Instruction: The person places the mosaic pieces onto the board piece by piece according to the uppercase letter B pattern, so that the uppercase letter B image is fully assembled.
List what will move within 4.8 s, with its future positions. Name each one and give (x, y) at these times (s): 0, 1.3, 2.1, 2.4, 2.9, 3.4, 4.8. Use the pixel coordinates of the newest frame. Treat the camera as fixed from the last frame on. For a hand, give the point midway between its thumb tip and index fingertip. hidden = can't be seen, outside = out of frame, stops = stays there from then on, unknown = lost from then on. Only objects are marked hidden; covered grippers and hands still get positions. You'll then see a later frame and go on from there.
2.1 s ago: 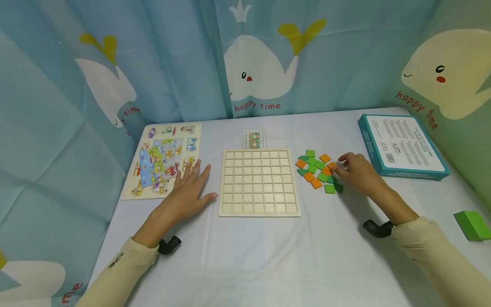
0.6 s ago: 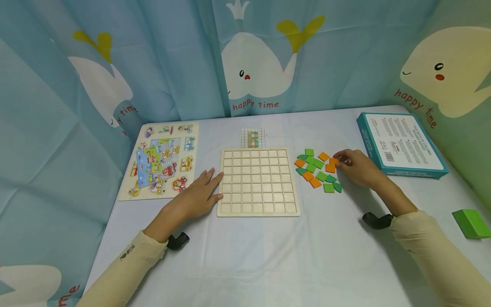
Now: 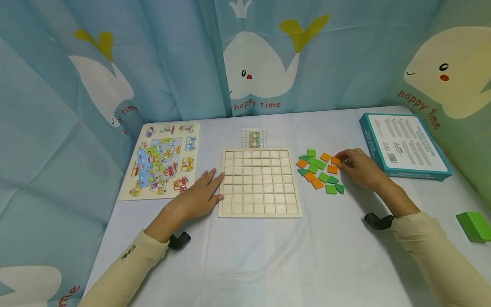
orange square tile: (335, 160) (257, 160) (247, 162) stops
right hand: (347, 161) (267, 160) (257, 164) (271, 158) (322, 150) (321, 152) (318, 148)

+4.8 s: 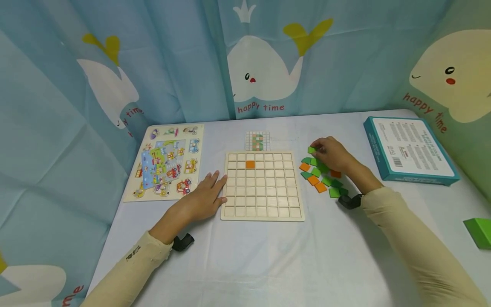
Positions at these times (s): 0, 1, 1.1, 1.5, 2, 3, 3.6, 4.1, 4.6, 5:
light green square tile: (312, 150) (266, 161) (264, 162) (260, 164) stops
dark green quarter-circle tile: (307, 160) (307, 160) (307, 160) (307, 160) (307, 160) (306, 160) (305, 158) (304, 157) (300, 156) (282, 161)
right hand: (322, 150) (276, 162) (273, 164) (270, 167) (284, 162) (316, 161) (313, 158) (313, 157) (309, 156) (291, 161)

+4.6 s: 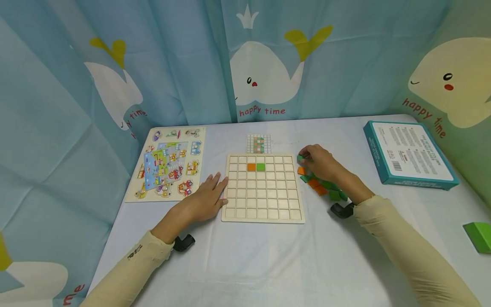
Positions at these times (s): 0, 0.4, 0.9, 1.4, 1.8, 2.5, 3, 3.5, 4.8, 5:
dark green quarter-circle tile: (301, 159) (282, 163) (270, 166) stops
light green square tile: (315, 164) (315, 164) (315, 164) (315, 164) (314, 163) (312, 161) (308, 159) (289, 160) (251, 176) (251, 176)
right hand: (309, 159) (292, 163) (279, 167) (278, 169) (304, 157) (322, 163) (318, 161) (299, 160) (261, 178) (264, 177)

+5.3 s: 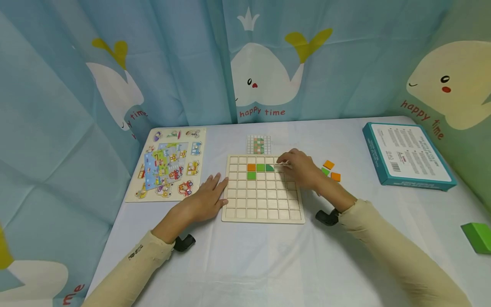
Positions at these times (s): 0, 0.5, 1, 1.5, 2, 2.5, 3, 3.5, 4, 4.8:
orange square tile: (328, 165) (328, 165) (329, 162) (325, 158) (301, 160) (275, 173) (270, 176) stops
right hand: (290, 166) (337, 163) (339, 162) (335, 160) (313, 160) (285, 173) (281, 178) (295, 173) (332, 171) (344, 176)

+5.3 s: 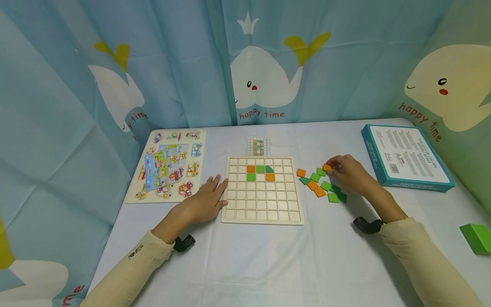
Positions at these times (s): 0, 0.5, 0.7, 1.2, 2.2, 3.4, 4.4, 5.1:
orange square tile: (328, 167) (287, 170) (270, 175) (252, 186) stops
light green square tile: (321, 172) (321, 172) (321, 172) (321, 172) hidden (320, 170) (267, 181) (260, 185)
right hand: (337, 168) (297, 169) (281, 176) (262, 188) (312, 167) (330, 170) (277, 182) (272, 189)

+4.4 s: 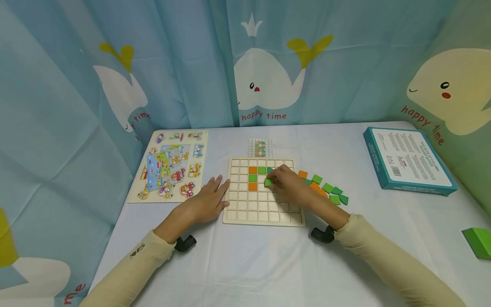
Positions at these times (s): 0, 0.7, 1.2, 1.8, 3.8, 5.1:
dark green quarter-circle tile: (306, 182) (306, 182) (305, 182) (303, 178) (285, 185) (272, 186)
right hand: (279, 183) (274, 190) (309, 184) (312, 178) (295, 187) (298, 181)

